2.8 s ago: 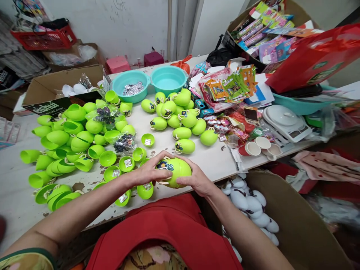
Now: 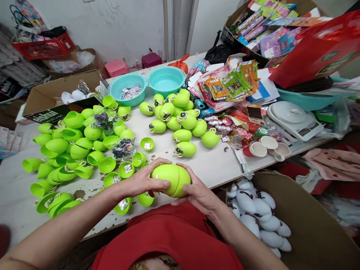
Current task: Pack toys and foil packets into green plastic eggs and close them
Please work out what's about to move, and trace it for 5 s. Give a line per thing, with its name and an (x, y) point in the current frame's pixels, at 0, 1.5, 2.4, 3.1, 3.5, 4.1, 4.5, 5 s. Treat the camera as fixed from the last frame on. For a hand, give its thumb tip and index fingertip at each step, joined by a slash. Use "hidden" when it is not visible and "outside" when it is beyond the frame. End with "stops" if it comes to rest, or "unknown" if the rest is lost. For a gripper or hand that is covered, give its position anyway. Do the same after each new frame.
green plastic egg with cord: (172, 180) (188, 182) (183, 183) (181, 179) (179, 179) (183, 174) (182, 183) (179, 183)
left hand: (170, 184)/(171, 164) (188, 178)/(184, 165) (184, 180)/(180, 168) (179, 164)/(175, 170) (175, 162)/(178, 173) (184, 193)/(176, 156) (177, 193)/(180, 167) (177, 195)/(179, 168)
right hand: (180, 182)/(177, 165) (191, 197)/(190, 168) (186, 195)/(185, 169) (183, 189)/(185, 169) (181, 180)/(183, 166) (187, 184)/(186, 159) (189, 189)/(183, 167) (188, 178)/(182, 166)

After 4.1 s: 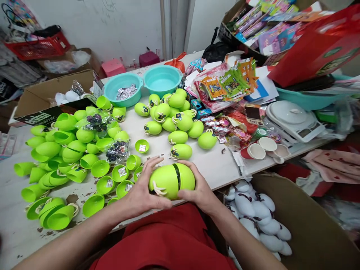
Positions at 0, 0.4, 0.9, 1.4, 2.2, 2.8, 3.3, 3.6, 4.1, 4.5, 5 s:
green plastic egg with cord: (172, 181) (171, 190) (168, 190) (167, 194) (170, 191) (172, 187) (172, 178) (178, 174) (180, 167) (203, 113) (197, 111)
left hand: (171, 203)/(166, 161) (165, 203)/(170, 173) (165, 204)/(169, 174) (166, 205)/(170, 180) (173, 184)/(169, 182) (172, 174)/(169, 179) (171, 164)/(172, 165) (179, 165)/(173, 160) (184, 161)/(176, 151) (164, 172)/(161, 164) (145, 200)/(144, 196)
right hand: (175, 193)/(177, 164) (177, 198)/(174, 172) (178, 185)/(174, 171) (171, 198)/(171, 177) (175, 200)/(177, 177) (177, 202)/(177, 175) (181, 170)/(171, 176) (179, 176)/(184, 171) (187, 167)/(186, 162) (199, 113)/(213, 109) unknown

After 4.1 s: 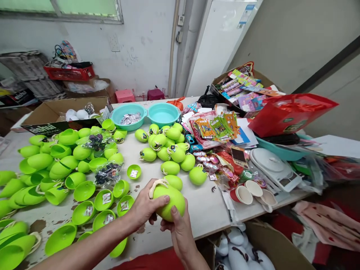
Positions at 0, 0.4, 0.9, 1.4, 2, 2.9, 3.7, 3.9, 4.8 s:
green plastic egg with cord: (168, 202) (195, 149) (190, 146) (186, 143) stops
dark toy in clear bag: (107, 175) (107, 175) (107, 175) (110, 170) (103, 202) (91, 254) hidden hidden (137, 163)
green egg half with foil packet: (134, 173) (134, 173) (134, 173) (134, 173) (134, 173) (134, 173) (134, 173) (134, 173) (141, 168)
left hand: (171, 196)/(166, 184) (152, 205)/(150, 195) (124, 237)/(125, 232) (107, 173)/(99, 173) (94, 212)/(95, 197) (86, 253)/(91, 254) (121, 234)/(125, 237) (127, 227)/(129, 230) (138, 153)/(137, 153)
right hand: (173, 203)/(174, 197) (190, 150)/(203, 147) unknown

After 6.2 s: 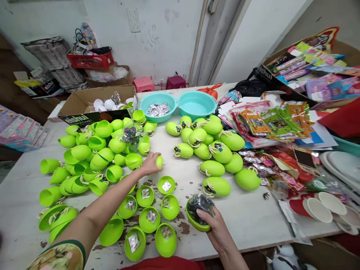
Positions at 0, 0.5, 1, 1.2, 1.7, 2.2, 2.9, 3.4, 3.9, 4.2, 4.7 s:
dark toy in clear bag: (201, 205) (199, 201) (195, 208) (192, 212) hidden hidden hidden hidden hidden hidden hidden
green egg half with foil packet: (199, 217) (197, 212) (191, 211) (195, 214) (198, 213) (199, 215) (194, 217) (196, 216) (198, 223) (205, 218) (201, 188)
green egg top with cord: (158, 161) (157, 164) (183, 208) (178, 200) (181, 205) (178, 207) (177, 211) (179, 207) (179, 213) (187, 211) (189, 182)
left hand: (160, 168)/(160, 156) (162, 169)/(160, 158) (191, 220)/(192, 199) (186, 208)/(184, 189) (184, 217)/(189, 194) (184, 214)/(184, 192) (191, 212)/(188, 201) (190, 211)/(188, 192) (194, 212)/(186, 203) (194, 216)/(188, 186) (197, 191)/(192, 174)
right hand: (198, 208)/(197, 200) (196, 205)/(197, 194) (183, 217)/(185, 199) (190, 225)/(189, 195) (184, 233)/(194, 190) (181, 239)/(194, 190) (183, 240)/(186, 196) (200, 215)/(193, 195) (189, 219)/(189, 210) (189, 241)/(201, 198) (209, 207)/(214, 198)

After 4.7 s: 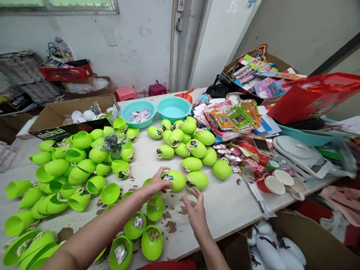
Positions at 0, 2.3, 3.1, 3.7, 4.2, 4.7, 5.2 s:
green egg half with foil packet: (179, 182) (176, 161) stops
green egg top with cord: (169, 179) (171, 167) stops
purple toy in clear bag: (113, 143) (130, 180) (142, 193) (166, 219) (158, 238) (172, 269) outside
green plastic egg with cord: hidden (198, 203) (209, 181) (207, 184) stops
left hand: (173, 185)/(170, 171) (120, 187)/(114, 190) (131, 197)/(124, 200) (165, 233)/(156, 203) (158, 231)/(156, 222) (175, 269)/outside (165, 260)/(165, 261)
right hand: (184, 196)/(191, 189) (192, 202)/(215, 203) (210, 190)/(226, 188) (170, 196)/(176, 200) (166, 212)/(158, 214) (174, 234)/(162, 243) (168, 249)/(160, 248)

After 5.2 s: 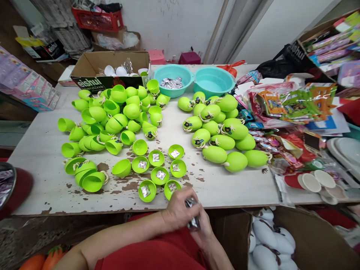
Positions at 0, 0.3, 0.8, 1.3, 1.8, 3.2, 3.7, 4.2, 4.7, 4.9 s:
purple toy in clear bag: (192, 213) (165, 185) (179, 197) (183, 192) (189, 198) (190, 176) (183, 180) (193, 186) hidden hidden
green egg half with foil packet: (172, 190) (172, 190) (176, 192) (181, 195) (190, 200) (186, 185) (182, 188) (195, 190) (203, 184) (202, 182)
green egg top with cord: (140, 148) (140, 148) (140, 148) (140, 148) (140, 148) (164, 161) (167, 157) (179, 178) (184, 175) (186, 175)
left hand: (197, 203)/(197, 203) (169, 175)/(163, 175) (184, 186)/(181, 186) (200, 198)/(187, 196) (185, 189)/(191, 196) (158, 151)/(160, 152) (173, 157)/(165, 144) (186, 186)/(187, 166) (192, 173)/(191, 157) (184, 186)/(199, 169)
right hand: (196, 198)/(186, 196) (171, 205)/(190, 185) (172, 207)/(178, 186) (173, 206)/(173, 184) (177, 208)/(172, 188) (198, 189)/(187, 172) (177, 189)/(177, 173) (192, 195)/(186, 173) (199, 185)/(197, 167) (207, 179)/(200, 165)

